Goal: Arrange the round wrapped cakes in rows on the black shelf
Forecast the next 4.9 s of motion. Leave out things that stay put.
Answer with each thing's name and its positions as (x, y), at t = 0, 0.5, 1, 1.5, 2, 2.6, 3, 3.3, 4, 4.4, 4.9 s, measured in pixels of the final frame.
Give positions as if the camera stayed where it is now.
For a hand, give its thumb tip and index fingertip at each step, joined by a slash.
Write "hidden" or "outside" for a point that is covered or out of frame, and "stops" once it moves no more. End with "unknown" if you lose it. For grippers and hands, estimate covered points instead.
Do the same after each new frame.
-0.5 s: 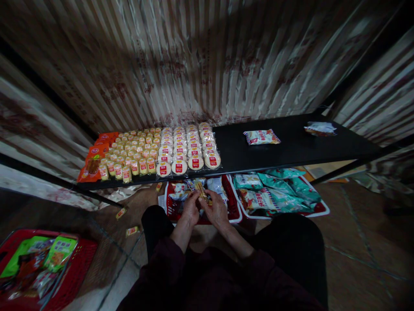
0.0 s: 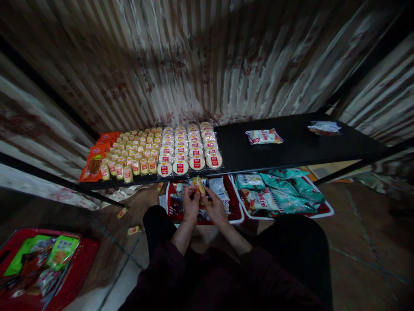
small yellow wrapped cake with red label: (200, 187) (181, 179) (157, 172) (153, 168) stops
small yellow wrapped cake with red label: hidden (211, 203) (211, 203) (211, 203) (211, 203) (206, 201) (206, 202) (207, 203) (203, 202) stops
left hand: (198, 193)/(196, 189) (181, 185)/(179, 181) (156, 177)/(154, 172) (152, 173)/(151, 169) stops
right hand: (203, 195)/(202, 187) (186, 186)/(184, 179) (163, 179)/(160, 171) (157, 179)/(151, 172) (158, 180)/(153, 172) (211, 201)/(205, 195) (211, 204)/(209, 199) (211, 204)/(209, 199) (207, 205)/(204, 201) (202, 203)/(202, 206) (206, 202)/(202, 202)

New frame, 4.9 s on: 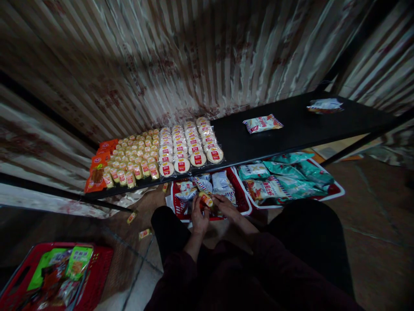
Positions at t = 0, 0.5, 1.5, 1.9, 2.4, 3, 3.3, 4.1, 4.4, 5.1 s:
small yellow wrapped cake with red label: (206, 200) (203, 200) (203, 198) (201, 198) (202, 199) (197, 200) (194, 198) (197, 196) (201, 196) (201, 195)
right hand: (211, 198)/(207, 198) (208, 201)/(204, 199) (208, 205)/(205, 198) (209, 202)/(204, 198) (209, 204)/(205, 201) (203, 204)/(198, 202) (203, 206)/(194, 203) (199, 204)/(198, 197) (201, 203)/(200, 198) (205, 201)/(203, 193)

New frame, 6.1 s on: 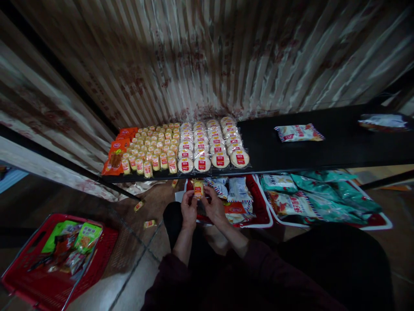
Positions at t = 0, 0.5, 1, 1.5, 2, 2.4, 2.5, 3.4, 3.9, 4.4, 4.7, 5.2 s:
small yellow wrapped cake with red label: (199, 189) (184, 181) (166, 173) (162, 169) (164, 165) stops
left hand: (195, 197)/(194, 193) (181, 189)/(180, 186) (164, 178)/(163, 177) (160, 172)/(159, 170) (163, 171)/(160, 166) (178, 166)/(168, 156) (178, 164)/(169, 155) (177, 164)/(169, 155) (175, 166)/(167, 156) (226, 220)/(224, 213) (225, 226)/(221, 214) (225, 227)/(222, 215)
right hand: (203, 196)/(203, 188) (189, 189)/(187, 182) (174, 185)/(169, 172) (167, 182)/(162, 169) (174, 178)/(167, 167) (189, 168)/(187, 155) (191, 167)/(190, 155) (190, 168)/(189, 157) (195, 170)/(194, 158) (234, 210)/(230, 206) (239, 212)/(235, 207) (245, 213)/(239, 208)

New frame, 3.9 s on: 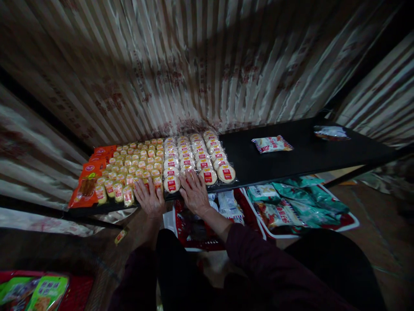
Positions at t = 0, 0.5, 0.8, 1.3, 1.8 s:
left hand: (159, 189)/(150, 179) (219, 243)/(217, 234) (219, 251)/(214, 236) (220, 251)/(215, 237) (229, 257)/(221, 234)
right hand: (182, 191)/(180, 178) (226, 230)/(221, 225) (231, 231)/(227, 225) (237, 230)/(230, 226) (249, 234)/(239, 232)

